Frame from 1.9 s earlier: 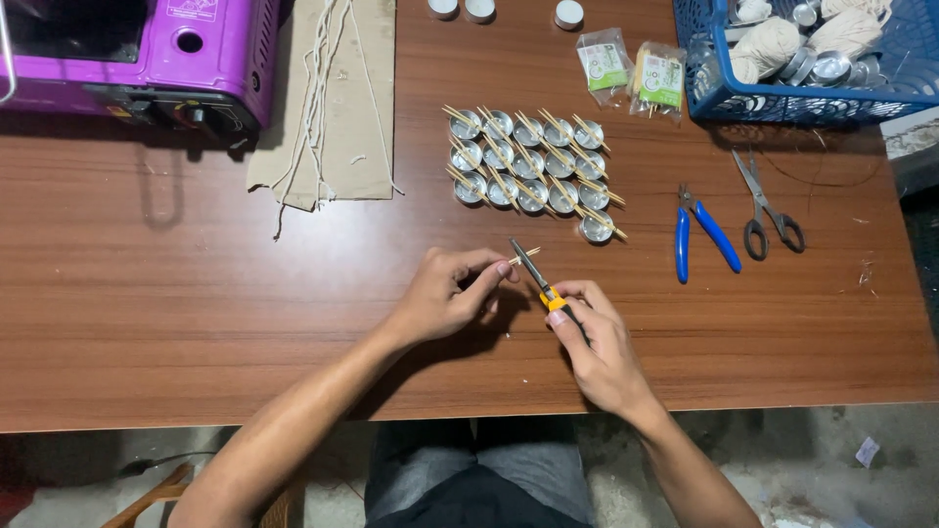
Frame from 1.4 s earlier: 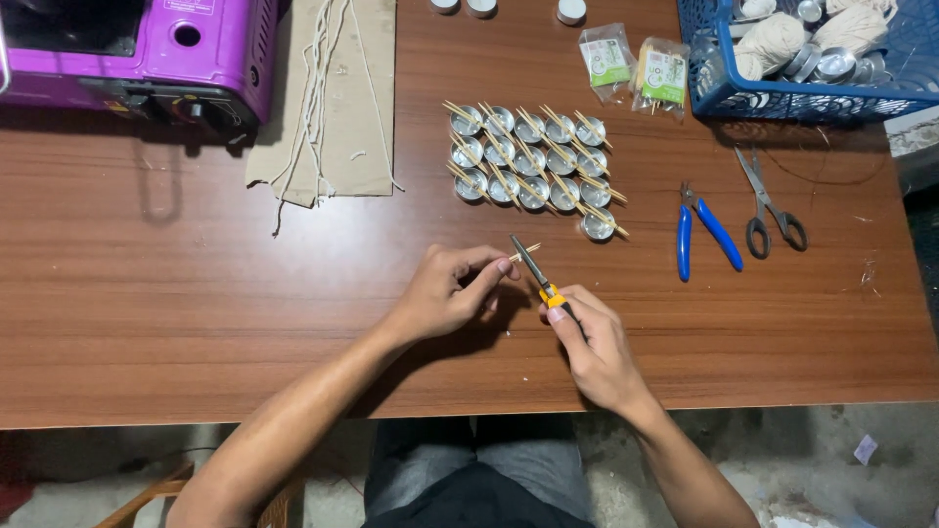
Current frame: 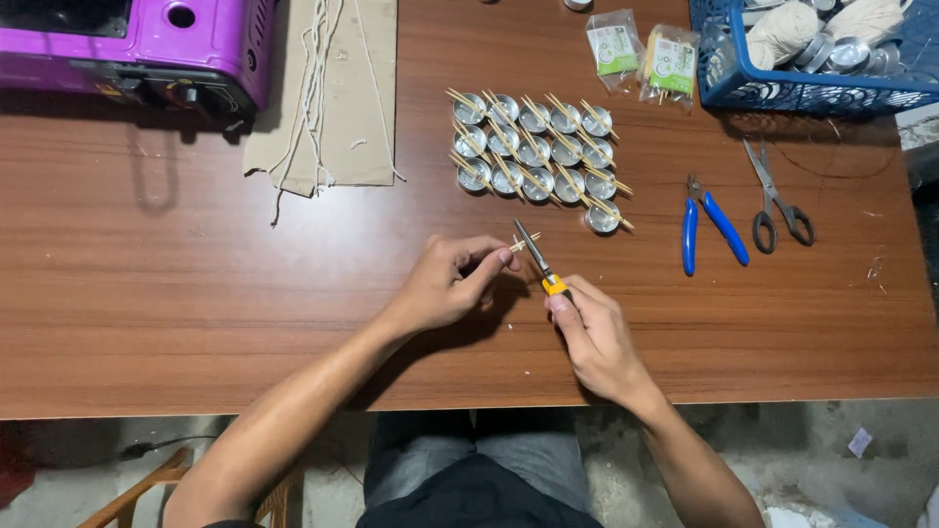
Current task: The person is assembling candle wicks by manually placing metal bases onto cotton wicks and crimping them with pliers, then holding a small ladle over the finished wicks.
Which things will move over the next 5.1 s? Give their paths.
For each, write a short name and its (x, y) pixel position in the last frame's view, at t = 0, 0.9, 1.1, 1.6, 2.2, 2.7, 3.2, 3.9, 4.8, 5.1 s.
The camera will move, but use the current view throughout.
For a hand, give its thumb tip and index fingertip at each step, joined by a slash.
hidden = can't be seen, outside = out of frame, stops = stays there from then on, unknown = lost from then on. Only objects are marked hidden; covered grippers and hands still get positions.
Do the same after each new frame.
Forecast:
yellow and black needle-nose pliers: (553, 285) (551, 284) (549, 284) (591, 278) (603, 290) (594, 295) stops
toothpick pair with cotton wick: (515, 246) (513, 247) (513, 246) (506, 249) (510, 278) (514, 285) stops
left hand: (509, 254)/(520, 272) (505, 253)/(518, 270) (507, 252)/(519, 269) (494, 253)/(508, 273) (505, 277)/(499, 305) (506, 283)/(486, 310) (511, 285)/(488, 311) (512, 287)/(510, 306) stops
right hand: (559, 293)/(546, 317) (557, 288)/(538, 318) (554, 290)/(541, 316) (599, 291)/(580, 305) (589, 314)/(621, 311) (583, 321)/(609, 315) stops

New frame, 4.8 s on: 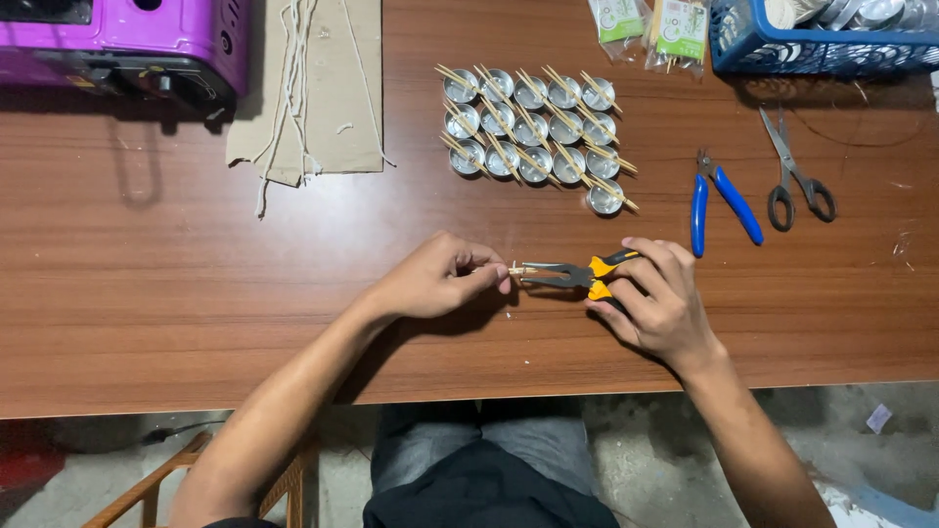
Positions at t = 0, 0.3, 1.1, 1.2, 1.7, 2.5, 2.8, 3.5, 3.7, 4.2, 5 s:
yellow and black needle-nose pliers: (597, 277) (596, 279) (595, 281) (596, 277) (615, 264) (564, 236) (552, 246) (552, 261) (546, 261) (542, 269) (547, 272)
left hand: (503, 272)/(508, 295) (505, 273)/(505, 297) (508, 275)/(507, 295) (506, 272)/(504, 294) (503, 263)/(506, 284) (511, 264)/(512, 285) (509, 262)/(508, 291) (507, 266)/(492, 299) (507, 261)/(486, 295) (512, 265)/(507, 293) (517, 261)/(492, 294)
right hand: (585, 305)/(614, 299) (588, 307)/(616, 301) (590, 306)/(615, 302) (585, 303)/(615, 297) (601, 286)/(633, 290) (531, 264)/(579, 285) (533, 270)/(575, 292) (526, 272)/(555, 285) (526, 268)/(554, 286) (524, 270)/(551, 287) (524, 278)/(557, 292)

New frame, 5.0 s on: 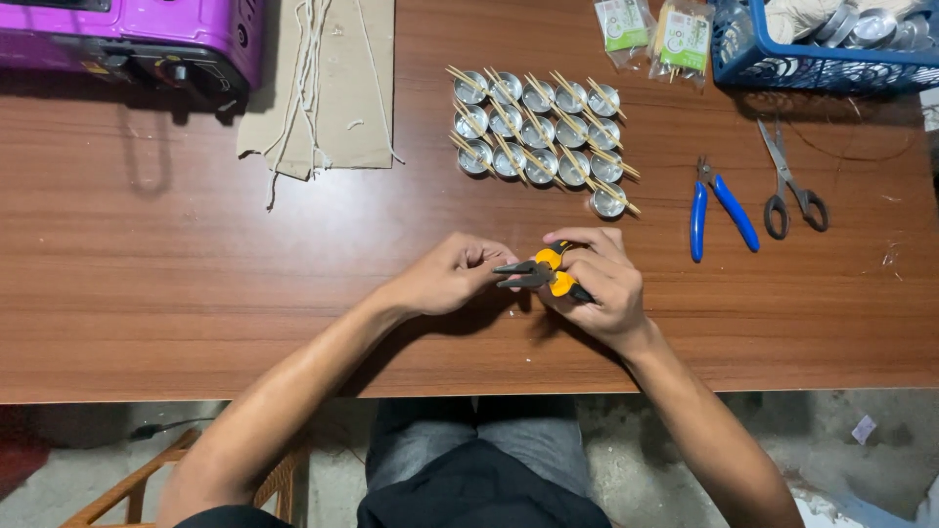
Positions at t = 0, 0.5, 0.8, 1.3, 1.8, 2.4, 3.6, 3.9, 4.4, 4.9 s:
yellow and black needle-nose pliers: (555, 271) (552, 269) (547, 269) (564, 264) (610, 275) (604, 276) stops
right hand: (532, 276)/(563, 291) (533, 270)/(565, 290) (535, 269)/(555, 288) (533, 281)/(560, 279) (596, 302)/(628, 294) stops

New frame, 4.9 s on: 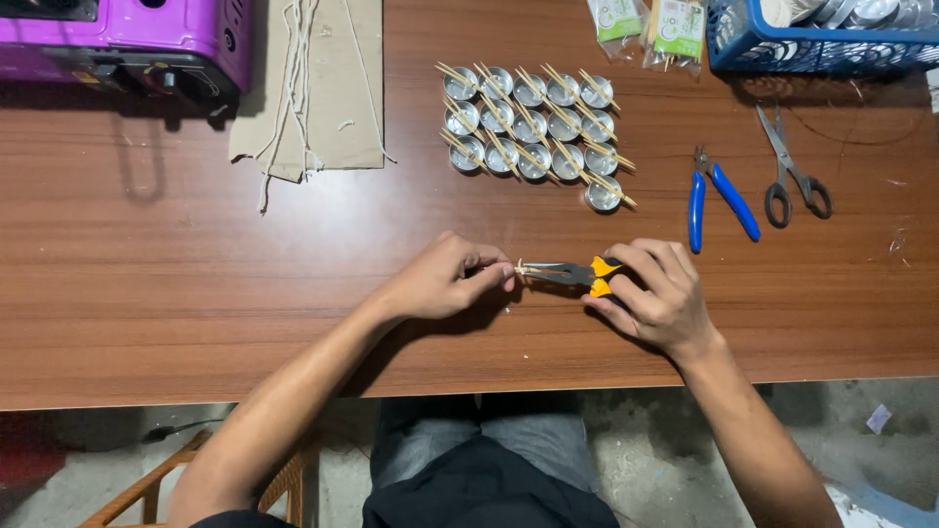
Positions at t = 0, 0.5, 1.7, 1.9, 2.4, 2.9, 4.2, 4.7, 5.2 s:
yellow and black needle-nose pliers: (599, 276) (598, 276) (775, 175) (757, 159) (741, 148) stops
toothpick pair with cotton wick: (516, 270) (517, 270) (500, 222) (488, 216) (476, 210) (483, 213) (471, 202) (468, 190) (473, 192)
aluminium tealight cup: (874, 9) (874, 9) (874, 9) (874, 9) (874, 9) hidden outside (777, 16) (574, 197)
left hand: (509, 270)/(511, 292) (511, 266)/(507, 293) (491, 220)/(482, 250) (477, 215)/(470, 245) (463, 209)/(459, 241) (473, 214)/(457, 242) (461, 197)/(441, 229) (459, 188)/(441, 223) (456, 190)/(458, 217)
right hand: (587, 299)/(619, 293) (588, 301)/(619, 291) (754, 196)/(770, 215) (747, 181)/(763, 177) (779, 138)/(784, 130) outside outside (768, 41)/(782, 28) (579, 217)/(578, 211)

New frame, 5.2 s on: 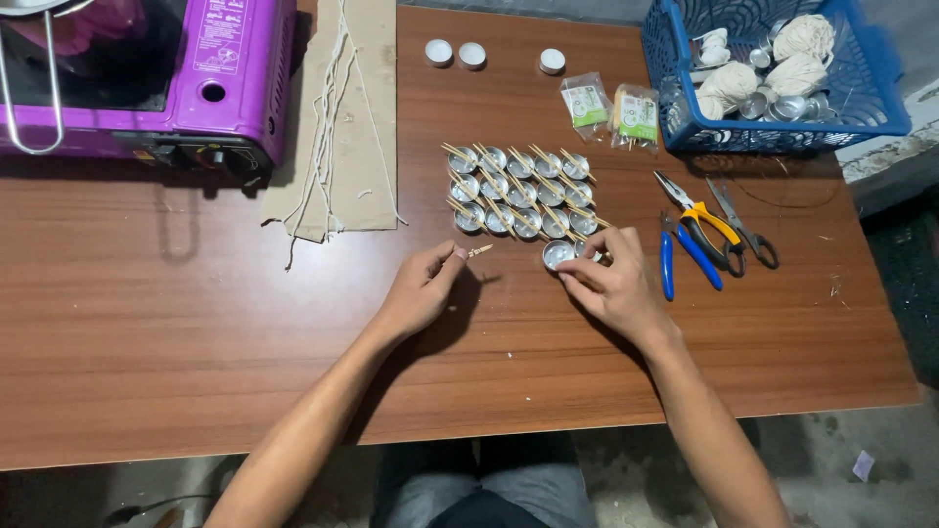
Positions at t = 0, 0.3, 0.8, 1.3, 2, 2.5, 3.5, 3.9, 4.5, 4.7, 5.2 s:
toothpick pair with cotton wick: (471, 252) (483, 265) (506, 293) (519, 287) (558, 252) stops
steel melting ladle with wire handle: (37, 4) (37, 4) (37, 4) (37, 4) (37, 4) (37, 4) (37, 4) (37, 4) outside outside outside
left hand: (456, 250)/(459, 274) (472, 263)/(470, 291) (496, 293)/(484, 310) (502, 289)/(493, 301) (487, 274)/(491, 277) (482, 278)/(490, 276) (200, 210)/(215, 223) (50, 94)/outside (92, 94)/(67, 106) (90, 96)/(71, 100) (79, 98)/(31, 103)
right hand: (566, 272)/(564, 268) (559, 274)/(559, 262) (526, 293)/(522, 286) (539, 291)/(539, 289) (579, 267)/(580, 271) (581, 271)/(578, 265) (593, 260)/(594, 265) (594, 262)/(595, 268) (591, 267)/(590, 270) stops

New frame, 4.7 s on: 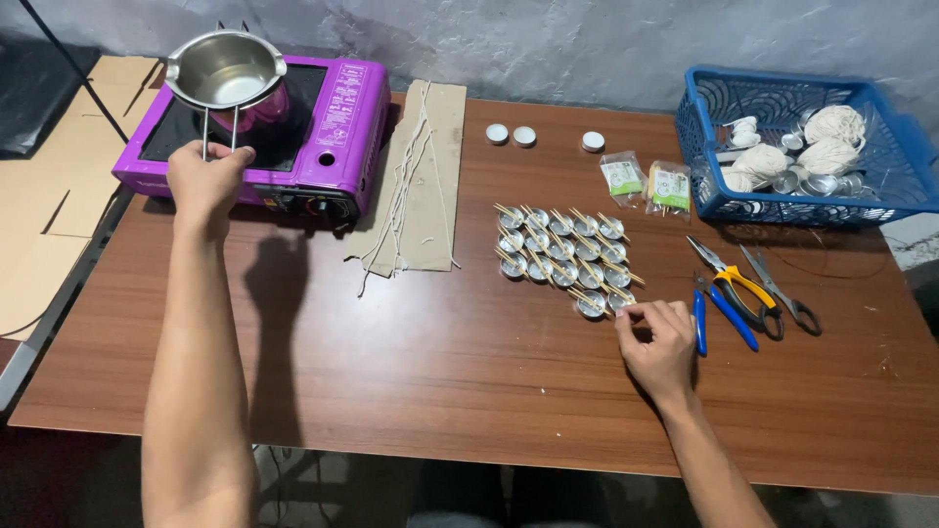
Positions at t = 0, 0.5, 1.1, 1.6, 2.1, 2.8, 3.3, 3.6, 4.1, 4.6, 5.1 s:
steel melting ladle with wire handle: (226, 73) (229, 71) (229, 18) (382, 45) (553, 146) (610, 165) (637, 174) (669, 204) (686, 229) stops
left hand: (245, 156)/(232, 159) (240, 157)/(213, 159) (241, 119)/(202, 119) (337, 116)/(348, 156) (497, 214)/(513, 232) (566, 231)/(589, 245) (455, 250)/(465, 258) (428, 271)/(425, 271) (428, 277)/(426, 275) stops
right hand: (621, 312)/(621, 317) (616, 312)/(619, 314) (616, 311)/(618, 314) (617, 286)/(616, 296) (556, 200)/(530, 207) (594, 214)/(587, 209) (653, 229)/(641, 222) (692, 262)/(679, 255) (697, 287)/(687, 281) (691, 283)/(683, 278) (689, 278)/(680, 274)

